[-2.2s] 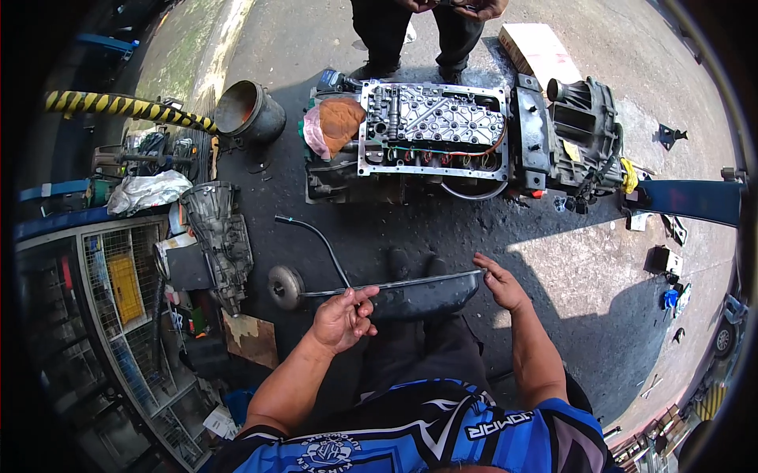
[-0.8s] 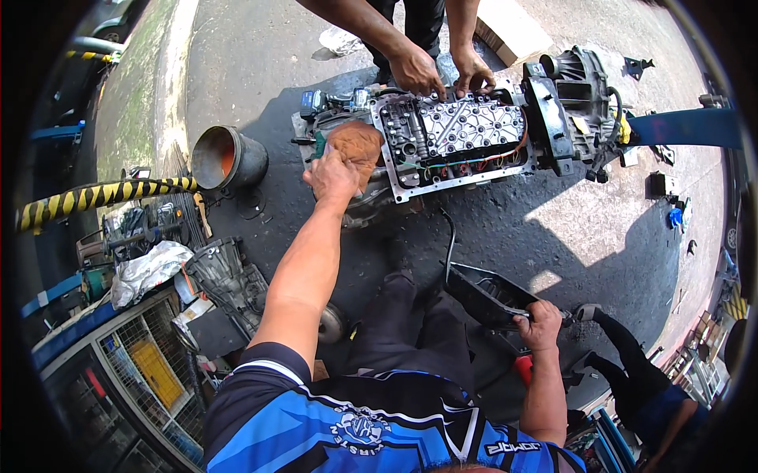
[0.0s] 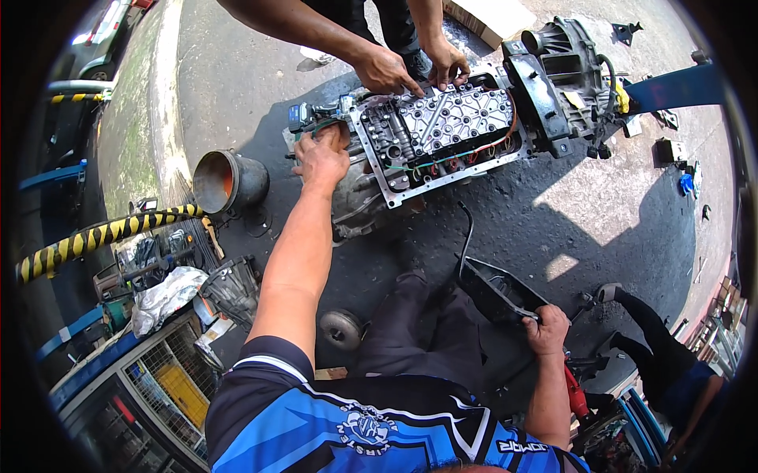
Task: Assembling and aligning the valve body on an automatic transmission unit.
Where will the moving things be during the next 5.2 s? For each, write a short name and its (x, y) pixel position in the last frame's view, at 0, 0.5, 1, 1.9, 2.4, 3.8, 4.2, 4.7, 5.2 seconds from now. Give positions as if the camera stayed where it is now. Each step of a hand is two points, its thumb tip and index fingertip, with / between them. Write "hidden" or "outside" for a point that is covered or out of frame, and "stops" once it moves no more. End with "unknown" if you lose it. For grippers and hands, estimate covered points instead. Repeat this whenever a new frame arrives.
black transmission oil pan with dipstick tube: (502, 294) (501, 297) (500, 300) (509, 307) (511, 305) (512, 290) (514, 290) (526, 283) (537, 273)
orange and pink rag: (339, 138) hidden hidden hidden hidden (333, 159) (306, 139) (327, 134) (355, 147)
green and grey rag: (303, 144) (312, 128) (317, 141) (338, 192) (324, 194) hidden hidden hidden (324, 152)
left hand: (337, 152)/(329, 133) (349, 126)/(346, 99) (356, 150)/(355, 123) (376, 205)/(379, 179) (344, 219)/(349, 187) (336, 179)/(325, 172) (308, 162)/(302, 157) (321, 157)/(312, 144) (350, 166)/(340, 148)
right hand: (522, 317)/(539, 315) (521, 320)/(538, 319) (522, 321)/(539, 320) (530, 323)/(547, 322) (534, 320)/(550, 319) (549, 301)/(561, 311) (551, 300)/(562, 310) (560, 289)/(570, 300) (567, 286)/(576, 298)

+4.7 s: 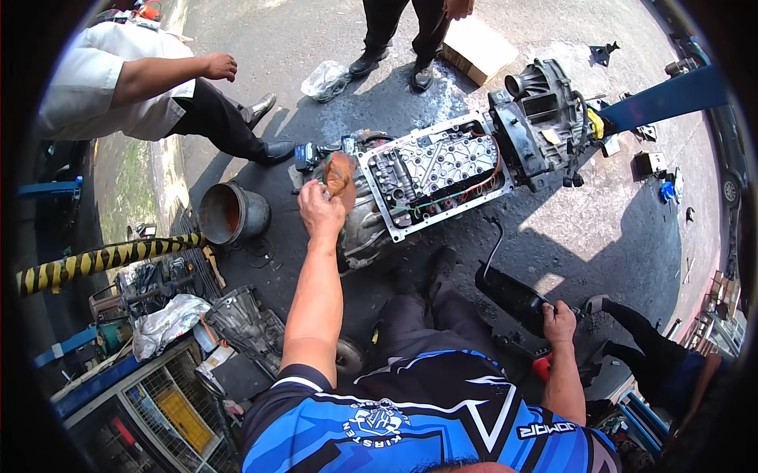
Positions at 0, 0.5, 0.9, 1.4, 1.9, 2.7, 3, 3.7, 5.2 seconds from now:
black transmission oil pan with dipstick tube: (513, 299) (523, 290) (520, 294) (516, 297) (515, 312) (512, 299) (510, 297) (515, 303) (530, 306)
orange and pink rag: (339, 177) (360, 189) (321, 179) (394, 112) (430, 131) (388, 143) (379, 148) (355, 176) (350, 196)
green and grey rag: hidden (330, 194) (357, 220) stops
left hand: (332, 196)/(323, 184) (356, 204)/(346, 188) (319, 193)/(316, 181) (374, 120)/(379, 110) (427, 130)/(414, 127) (389, 141)/(373, 137) (384, 150)/(365, 145) (331, 174)/(333, 188) (339, 245)/(331, 247)
right hand: (543, 301)/(553, 310) (550, 298)/(560, 308) (551, 302)/(558, 314) (545, 310)/(551, 323) (541, 328)/(545, 339) (541, 313)/(547, 324) (541, 311)/(546, 322) (543, 304)/(547, 316) (549, 323)/(551, 324)

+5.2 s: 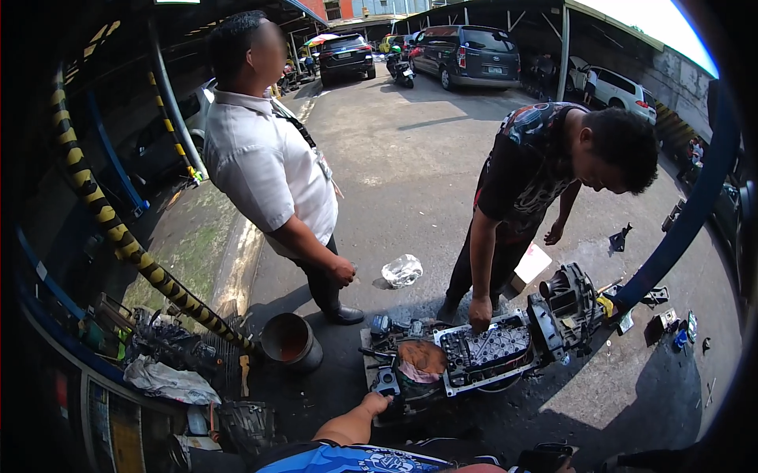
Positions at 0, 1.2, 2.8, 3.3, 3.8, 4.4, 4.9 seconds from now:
left hand: (394, 397)/(383, 399) (400, 397)/(390, 401) (406, 406)/(395, 407) (407, 401)/(396, 404) (413, 404)/(402, 407) stops
right hand: (564, 465)/(567, 469) (565, 445)/(565, 454) (559, 468)/outside unknown

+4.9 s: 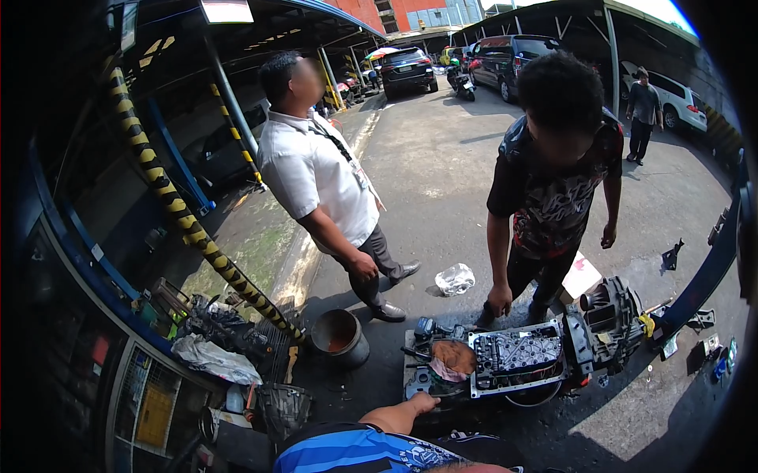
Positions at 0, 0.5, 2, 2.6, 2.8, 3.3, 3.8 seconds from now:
left hand: (442, 399)/(431, 404) (437, 401)/(425, 405) (247, 110)/(198, 90) (453, 396)/(452, 395) (432, 416)/(422, 416) (423, 430)/(413, 431) (414, 426)/(406, 426)
right hand: (549, 468)/outside (551, 470)/(561, 472) outside (543, 468)/outside (557, 465)/(565, 472) (571, 447)/(576, 456) (563, 448)/(563, 460)

